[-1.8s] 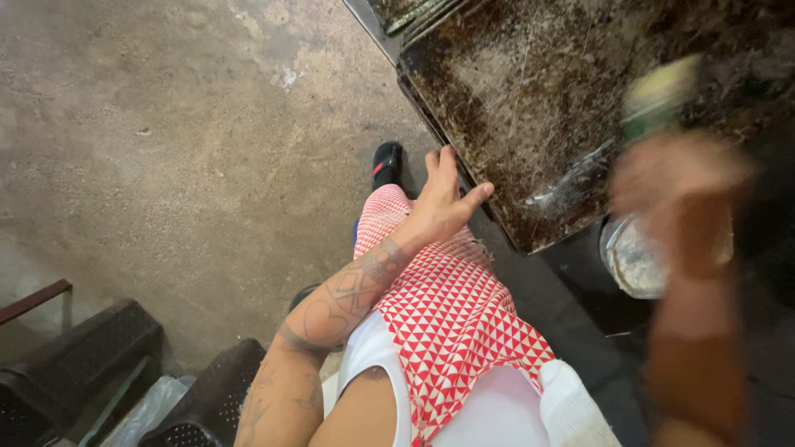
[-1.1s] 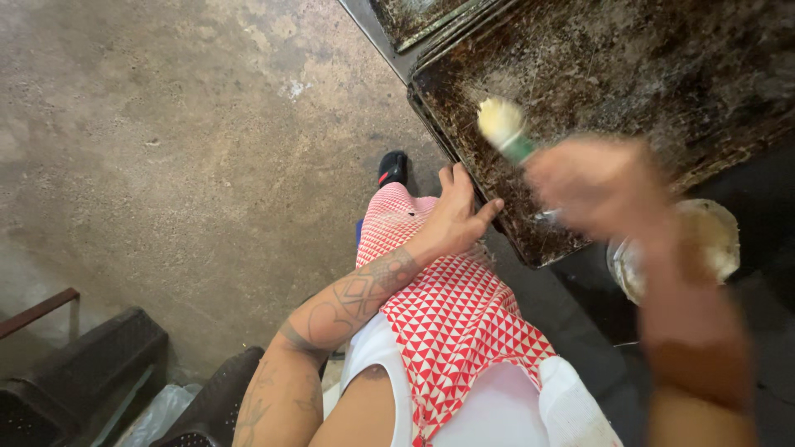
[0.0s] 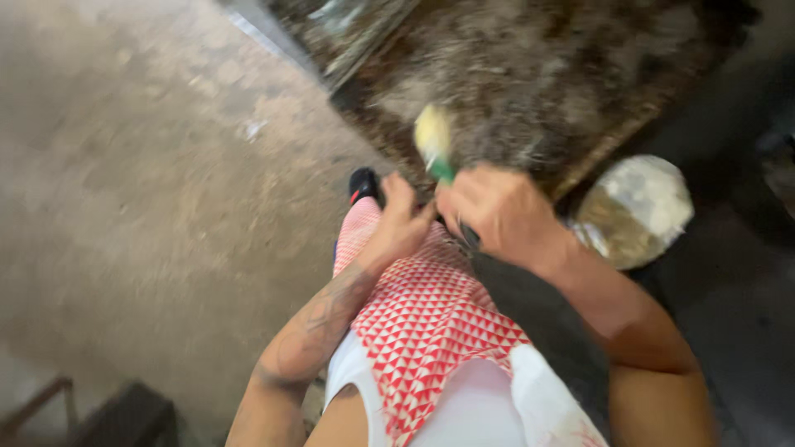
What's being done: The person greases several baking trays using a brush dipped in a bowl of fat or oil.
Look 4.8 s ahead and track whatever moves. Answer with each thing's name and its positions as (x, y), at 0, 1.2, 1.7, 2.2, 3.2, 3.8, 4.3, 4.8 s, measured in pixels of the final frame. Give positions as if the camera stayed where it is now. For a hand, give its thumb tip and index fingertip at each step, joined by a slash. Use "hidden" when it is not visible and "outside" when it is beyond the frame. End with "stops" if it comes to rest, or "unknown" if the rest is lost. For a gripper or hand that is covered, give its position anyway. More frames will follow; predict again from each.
green-handled brush: (440, 168) (520, 92) (422, 151) (666, 254) (638, 262) (649, 227) (725, 129) (680, 120)
dark metal baking tray: (528, 75) (535, 97) (537, 81) outside outside outside stops
left hand: (435, 206)/(417, 182) (434, 200)/(431, 220) (434, 199)/(435, 191) (219, 36)/(187, 26) (240, 91)/(230, 81) (296, 154)/(288, 144) (447, 207)/(400, 161) (436, 211)/(399, 166)
right hand: (469, 202)/(471, 187) (535, 113)/(527, 105) (456, 184)/(452, 172) (688, 296)/(668, 281) (664, 299)/(654, 284) (653, 218)/(656, 218) (727, 159)/(731, 148) (689, 131)/(681, 131)

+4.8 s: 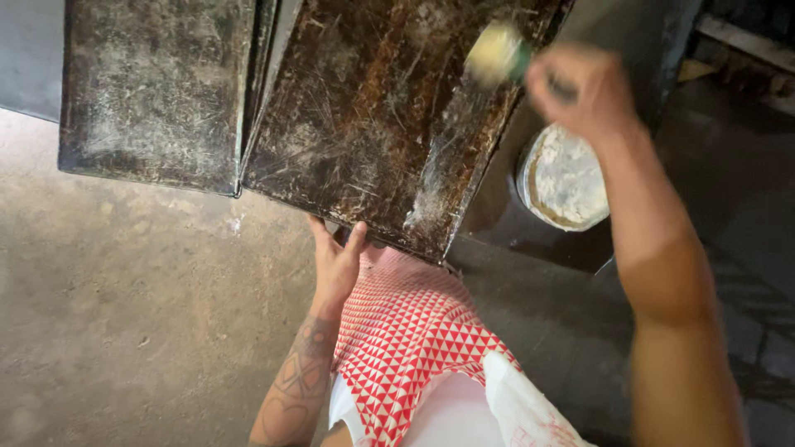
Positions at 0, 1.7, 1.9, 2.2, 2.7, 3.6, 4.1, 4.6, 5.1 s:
green-handled brush: (522, 66) hidden (318, 101) (412, 162) (431, 185) (436, 220) (531, 229) (587, 177) (529, 58)
dark metal baking tray: (404, 106) (402, 100) (413, 87) (395, 82) (388, 87) (160, 121) (180, 43) (170, 67) (170, 67)
dark metal baking tray: hidden hidden hidden hidden hidden (408, 86) (408, 86) (408, 86) (400, 104)
left hand: (360, 228)/(318, 201) (377, 225)/(318, 195) (377, 222)/(319, 191) (305, 195)/(248, 179) (267, 173)/(259, 161) (144, 220)/(129, 206) (174, 164)/(175, 155) (343, 231)/(293, 216) (355, 226)/(297, 199)
right hand: (533, 72)/(530, 74) outside (328, 131)/(336, 125) (438, 178)/(422, 172) (478, 202)/(458, 195) (469, 237)/(460, 224) (560, 251)/(555, 244) (588, 181)/(588, 182) (538, 89)/(539, 83)

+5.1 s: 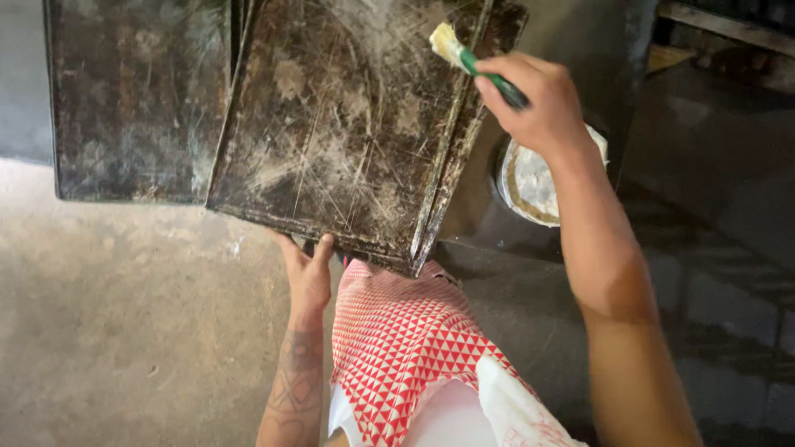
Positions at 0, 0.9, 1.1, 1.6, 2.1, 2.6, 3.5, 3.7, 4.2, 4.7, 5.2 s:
green-handled brush: (471, 62) (375, 169) (397, 13) outside outside (298, 194) (419, 177) (427, 154) (421, 158) (572, 196) (557, 154)
dark metal baking tray: (354, 118) (344, 117) (334, 118) (336, 120) (339, 125) (343, 115) (99, 115) (81, 140) (155, 98) (143, 104) (143, 104)
left hand: (330, 239)/(272, 218) (322, 245)/(268, 223) (322, 247)/(265, 226) (331, 245)/(272, 225) (337, 244)/(276, 228) (299, 225)/(243, 212) (106, 237)/(90, 240) (66, 268)/(63, 259) (136, 209)/(127, 210) (298, 270)/(314, 264) (338, 246)/(344, 250)
right hand: (483, 91)/(484, 85) (398, 191)/(396, 182) (396, 71)/(392, 78) (340, 38)/(350, 37) (324, 23)/(330, 15) (328, 224)/(316, 214) (445, 208)/(436, 189) (451, 183)/(442, 167) (449, 182)/(437, 165) (583, 189)/(579, 191) (558, 153)/(556, 150)

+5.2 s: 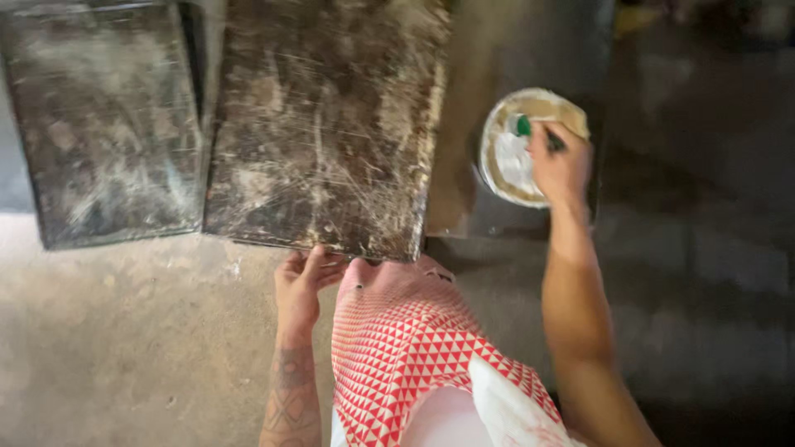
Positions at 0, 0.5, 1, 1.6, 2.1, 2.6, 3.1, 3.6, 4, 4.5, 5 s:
green-handled brush: (528, 128) (379, 249) (356, 222) (291, 241) (250, 97) (343, 16) (424, 15) (458, 143) (510, 139) (506, 184) (536, 179)
dark metal baking tray: (323, 118) (320, 109) (327, 107) (322, 107) (329, 106) (329, 110) (322, 110) (308, 127) (48, 190) (117, 140) (123, 134)
left hand: (317, 249)/(324, 252) (316, 246)/(325, 254) (319, 248)/(325, 258) (320, 251)/(330, 260) (324, 246)/(333, 256) (324, 250)/(330, 260) (319, 249)/(327, 259) (274, 249)/(261, 234) (77, 321)/(72, 335) (130, 241)/(118, 249) (147, 253)/(156, 252)
right hand: (528, 127)/(526, 124) (410, 257)/(419, 248) (383, 231)/(381, 231) (312, 224)/(311, 220) (260, 131)/(262, 127) (342, 63)/(349, 61) (405, 55)/(414, 51) (515, 165)/(481, 142) (545, 182)/(521, 163) (539, 206)/(531, 196) (548, 169)/(553, 168)

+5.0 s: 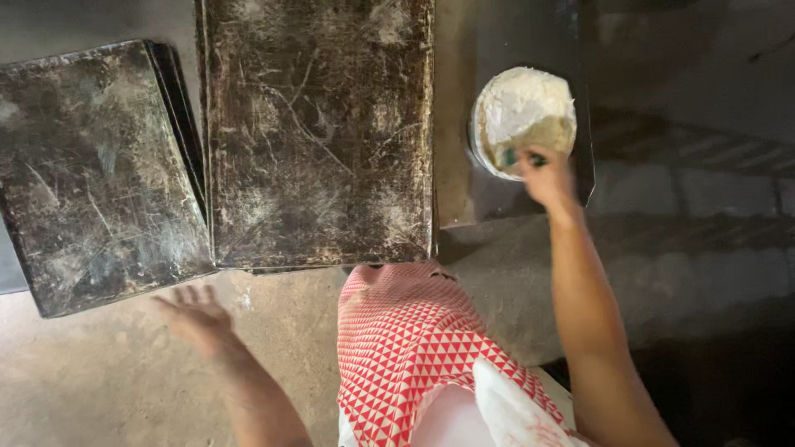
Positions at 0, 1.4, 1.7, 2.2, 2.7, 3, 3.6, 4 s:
green-handled brush: (515, 158) (405, 36) (366, 236) (297, 269) (231, 138) (278, 152) (319, 219) (462, 132)
dark metal baking tray: (318, 124) (321, 133) (325, 133) (312, 127) (325, 120) (317, 136) (316, 143) (227, 194)
left hand: (147, 303)/(156, 301) (331, 271)/(267, 269) (329, 273)/(267, 268) (329, 275)/(265, 270) (338, 269)/(272, 267) (332, 272)/(269, 269) (321, 278)/(277, 268) (197, 324)/(177, 327)
right hand: (526, 145)/(530, 144) (406, 83)/(412, 89) (393, 238)/(396, 231) (318, 253)/(312, 250) (246, 176)/(256, 164) (302, 162)/(299, 158) (344, 226)/(334, 224) (518, 150)/(492, 136)

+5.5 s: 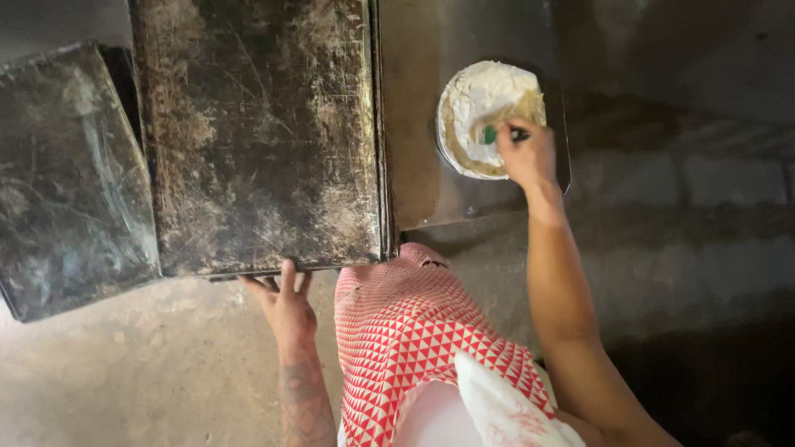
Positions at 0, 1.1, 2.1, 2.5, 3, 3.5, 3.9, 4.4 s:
green-handled brush: (494, 133) (329, 94) (246, 172) (211, 231) (170, 100) (263, 14) (259, 201) (422, 171)
dark metal baking tray: (261, 130) (237, 146) (240, 148) (240, 133) (258, 145) (241, 148) (216, 160) outside
left hand: (288, 267)/(240, 266) (280, 270)/(245, 256) (290, 275)/(252, 264) (302, 274)/(267, 259) (306, 275)/(252, 264) (287, 271)/(241, 260) (252, 290)/(210, 280) (61, 357)/(40, 366)
right hand: (494, 131)/(494, 130) (339, 101)/(341, 103) (271, 174)/(275, 169) (241, 243)/(243, 234) (198, 127)/(197, 117) (265, 80)/(273, 72) (289, 212)/(278, 209) (475, 183)/(444, 172)

